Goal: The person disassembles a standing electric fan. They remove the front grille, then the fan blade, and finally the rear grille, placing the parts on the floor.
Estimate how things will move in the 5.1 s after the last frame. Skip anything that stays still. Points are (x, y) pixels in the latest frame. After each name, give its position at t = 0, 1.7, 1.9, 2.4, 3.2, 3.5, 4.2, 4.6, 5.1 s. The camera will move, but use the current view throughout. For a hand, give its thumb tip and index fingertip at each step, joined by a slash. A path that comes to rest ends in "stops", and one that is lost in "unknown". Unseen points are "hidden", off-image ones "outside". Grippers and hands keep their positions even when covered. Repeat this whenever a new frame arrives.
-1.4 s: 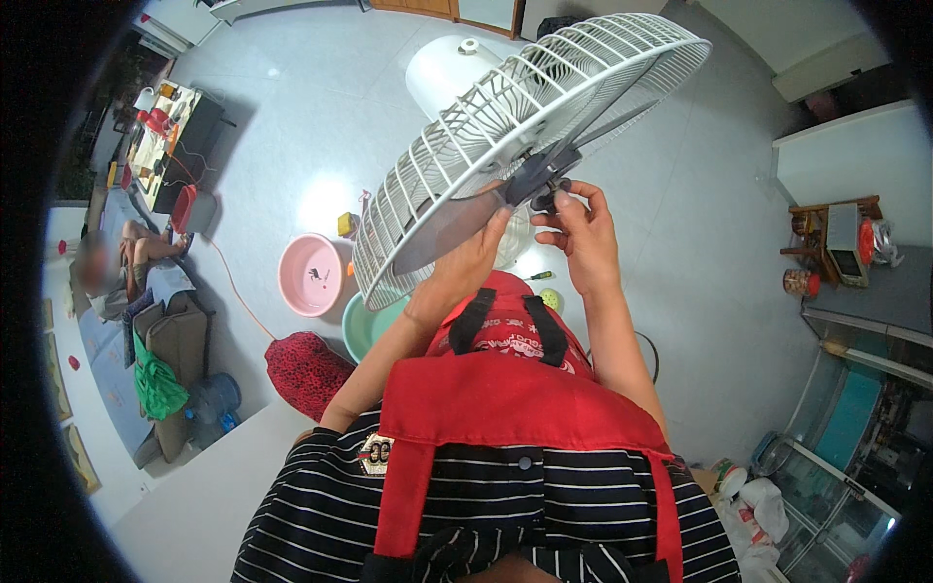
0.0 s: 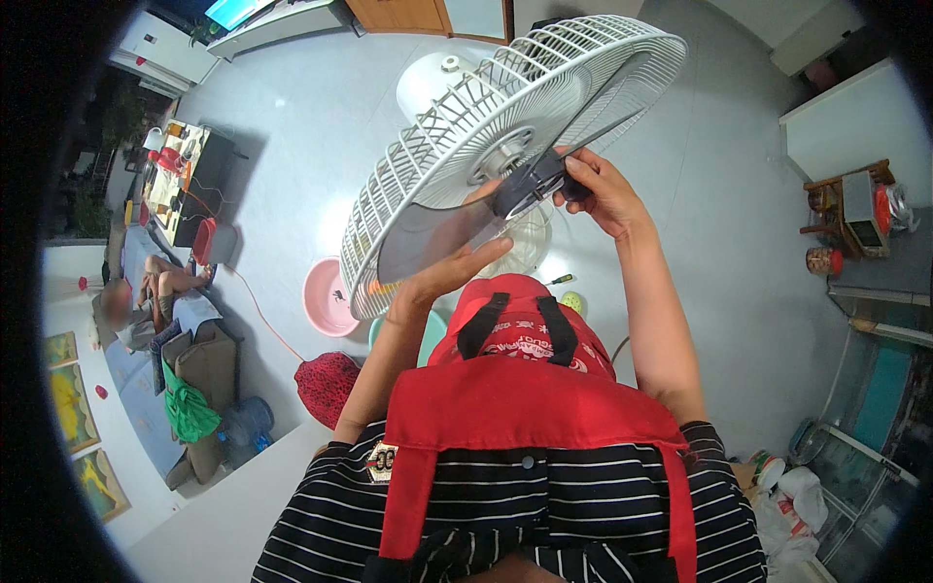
translucent grey fan blade: (528, 187) (538, 191) (571, 226) (612, 246) (599, 253) (603, 257) (492, 366) (445, 342) (328, 273)
dark round blade cap: (576, 187) (579, 199) (601, 236) (647, 250) (639, 262) (647, 258) (528, 353) (470, 337) (345, 282)
left hand: (507, 244)/(498, 189) (467, 145)/(511, 144) (468, 148)/(516, 146) (445, 226)/(480, 214) (470, 376)/(468, 374) (579, 422)/(585, 419) (611, 454)/(603, 450) (611, 453)/(604, 450) (513, 479)/(503, 479)
right hand: (568, 159)/(552, 155) (567, 194)/(554, 175) (594, 227)/(587, 206) (637, 247)/(629, 228) (626, 251)/(621, 239) (624, 251)/(620, 239) (499, 351)/(510, 352) (448, 330)/(461, 336) (328, 269)/(341, 270)

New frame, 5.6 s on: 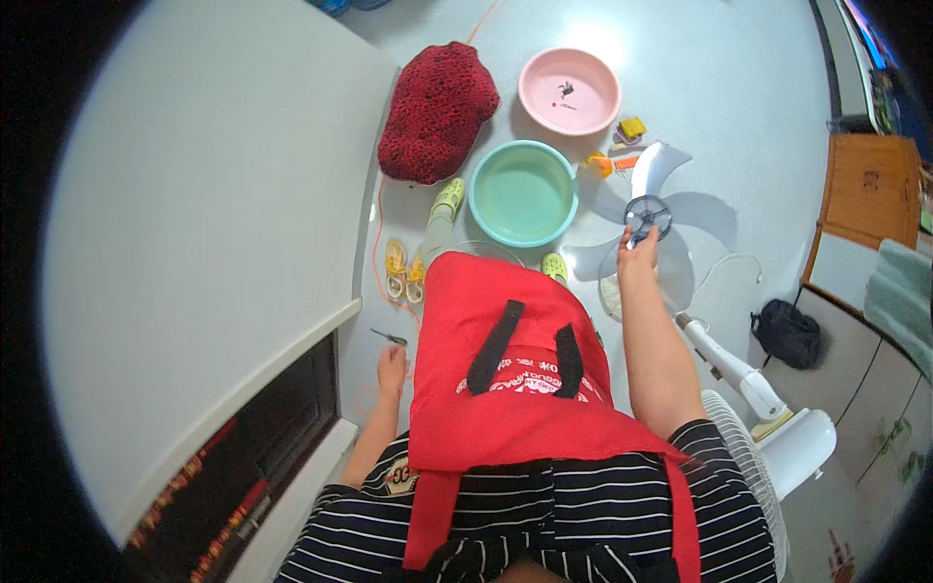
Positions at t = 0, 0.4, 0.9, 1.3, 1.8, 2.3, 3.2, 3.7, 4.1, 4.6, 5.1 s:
translucent grey fan blade: (647, 217) (598, 246) (582, 185) (581, 203) (579, 252) (576, 255) (586, 233) (583, 251) (562, 252) (583, 248) (599, 101)
dark round blade cap: (636, 239) (594, 286) (573, 249) (566, 262) (557, 301) (554, 297) (550, 260) (540, 271) (522, 268) (544, 260) (567, 119)
left hand: (402, 353)/(402, 346) (357, 203)/(363, 197) (259, 166)/(262, 162) (257, 177)/(259, 175) (257, 178)/(256, 179) (259, 182)/(254, 186) (275, 196)/(273, 191) (447, 71)/(447, 76) (428, 51)/(427, 57) (434, 24)/(427, 28) (486, 4)/(493, 8)
right hand: (654, 225)/(643, 230) (611, 266)/(597, 272) (601, 226)/(578, 220) (596, 243)/(576, 236) (587, 288)/(570, 279) (583, 288)/(565, 283) (581, 260)/(569, 256) (570, 279)/(558, 271) (550, 275)/(539, 270) (570, 271)/(561, 264) (594, 120)/(582, 126)

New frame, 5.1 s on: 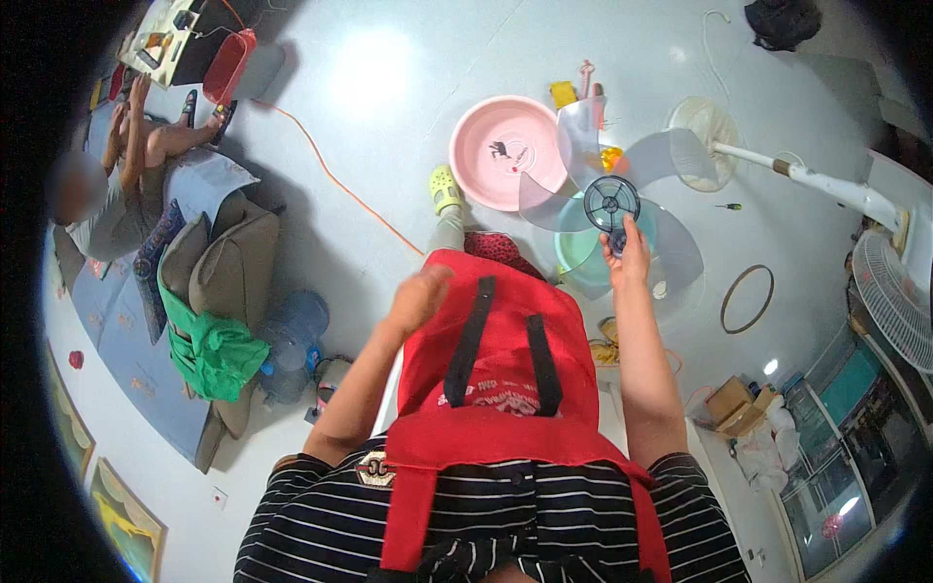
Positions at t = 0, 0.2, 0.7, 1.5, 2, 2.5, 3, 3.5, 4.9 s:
translucent grey fan blade: (611, 203) (564, 178) (529, 166) (522, 161) stops
dark round blade cap: (617, 242) (577, 210) (538, 187) (526, 185) (557, 154) (621, 154) (616, 152) (599, 144) (423, 97)
pink plastic basin: (509, 153) (509, 153) (509, 153) (509, 153) (507, 149) (506, 144) (510, 131) (514, 114) (514, 123)
left hand: (443, 286)/(448, 275) (393, 221)/(392, 212) (489, 391)/(486, 397) (515, 272)/(505, 260) (482, 193)/(483, 185) (487, 192)/(487, 187) (491, 180)/(490, 175) (498, 160)/(499, 160) (439, 103)/(426, 96)
right hand: (628, 216)/(622, 224) (579, 181)/(579, 192) (536, 165)/(536, 177) (520, 164)/(523, 178) (545, 142)/(546, 145) (635, 144)/(621, 136) (632, 142)/(617, 134) (615, 139)/(599, 127) (624, 148)/(628, 141)

